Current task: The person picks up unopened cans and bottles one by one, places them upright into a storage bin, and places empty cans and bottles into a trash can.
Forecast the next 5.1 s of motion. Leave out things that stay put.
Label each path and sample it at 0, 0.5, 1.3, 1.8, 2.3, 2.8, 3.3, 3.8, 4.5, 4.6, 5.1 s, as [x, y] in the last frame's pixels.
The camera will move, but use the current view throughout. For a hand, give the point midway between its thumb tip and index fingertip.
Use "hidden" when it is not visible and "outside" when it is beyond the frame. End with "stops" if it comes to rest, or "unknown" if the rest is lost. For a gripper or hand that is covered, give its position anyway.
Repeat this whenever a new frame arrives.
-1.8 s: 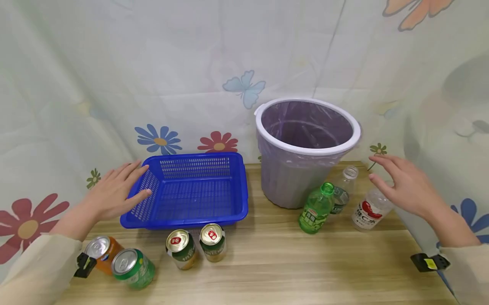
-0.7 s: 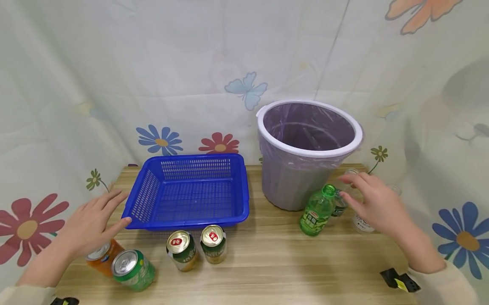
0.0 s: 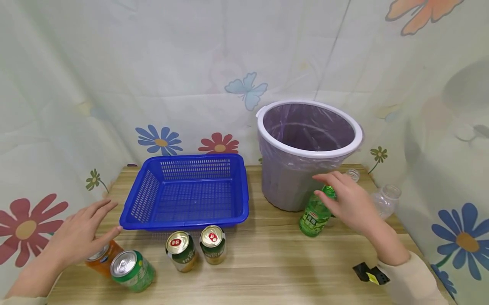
left hand: [128, 214] [123, 219] [126, 232] [126, 235] [127, 239] [126, 245] [124, 249] stops
right hand: [317, 185] [302, 189] [283, 195] [275, 192] [271, 187] [265, 186] [261, 183] [258, 183] [250, 185] stops

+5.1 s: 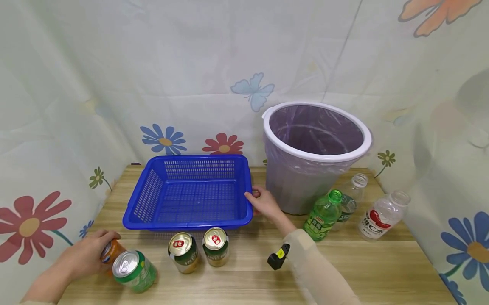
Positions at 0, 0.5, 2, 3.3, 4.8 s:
orange soda can: [110, 255] [110, 254] [105, 236] [111, 208] [144, 201]
left hand: [126, 251] [126, 252] [114, 232] [121, 205] [157, 197]

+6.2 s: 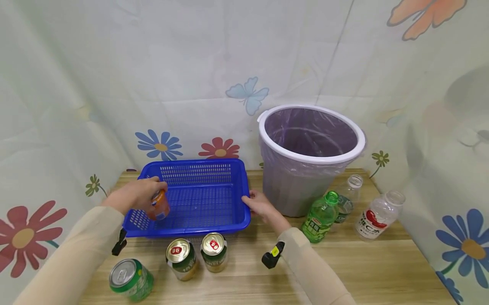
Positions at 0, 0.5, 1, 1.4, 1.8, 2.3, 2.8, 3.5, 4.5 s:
orange soda can: [157, 205] [159, 207] [161, 204] [161, 202] [163, 198] [162, 195] [162, 194] [163, 193] [164, 189]
left hand: [168, 201] [170, 203] [172, 199] [173, 197] [175, 194] [172, 191] [171, 189] [173, 187] [174, 181]

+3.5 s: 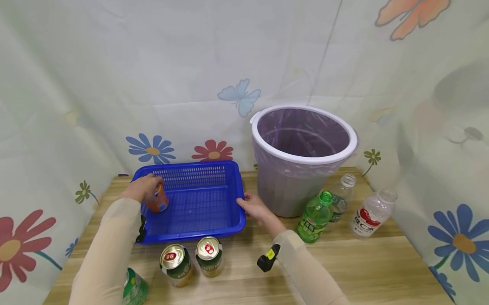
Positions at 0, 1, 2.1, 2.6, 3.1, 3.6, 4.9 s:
orange soda can: [156, 197] [157, 193] [159, 189] stops
left hand: [166, 191] [167, 185] [168, 180] [169, 180] [170, 180] [168, 177] [172, 190]

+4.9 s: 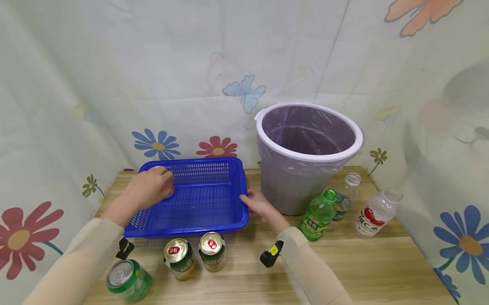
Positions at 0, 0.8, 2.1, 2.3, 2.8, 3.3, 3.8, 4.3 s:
left hand: [177, 186] [186, 203] [173, 230] [171, 235] [157, 244] [154, 257] [156, 268] [152, 275]

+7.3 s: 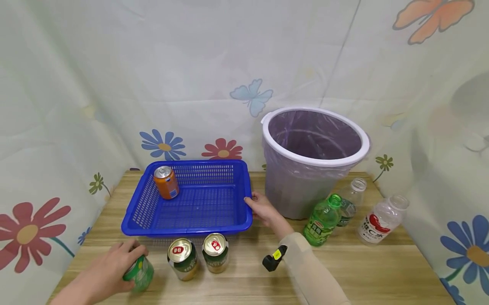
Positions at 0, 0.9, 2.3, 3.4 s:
green soda can: [138, 272] [139, 258] [131, 228] [138, 212]
left hand: [150, 270] [152, 254] [144, 225] [150, 207]

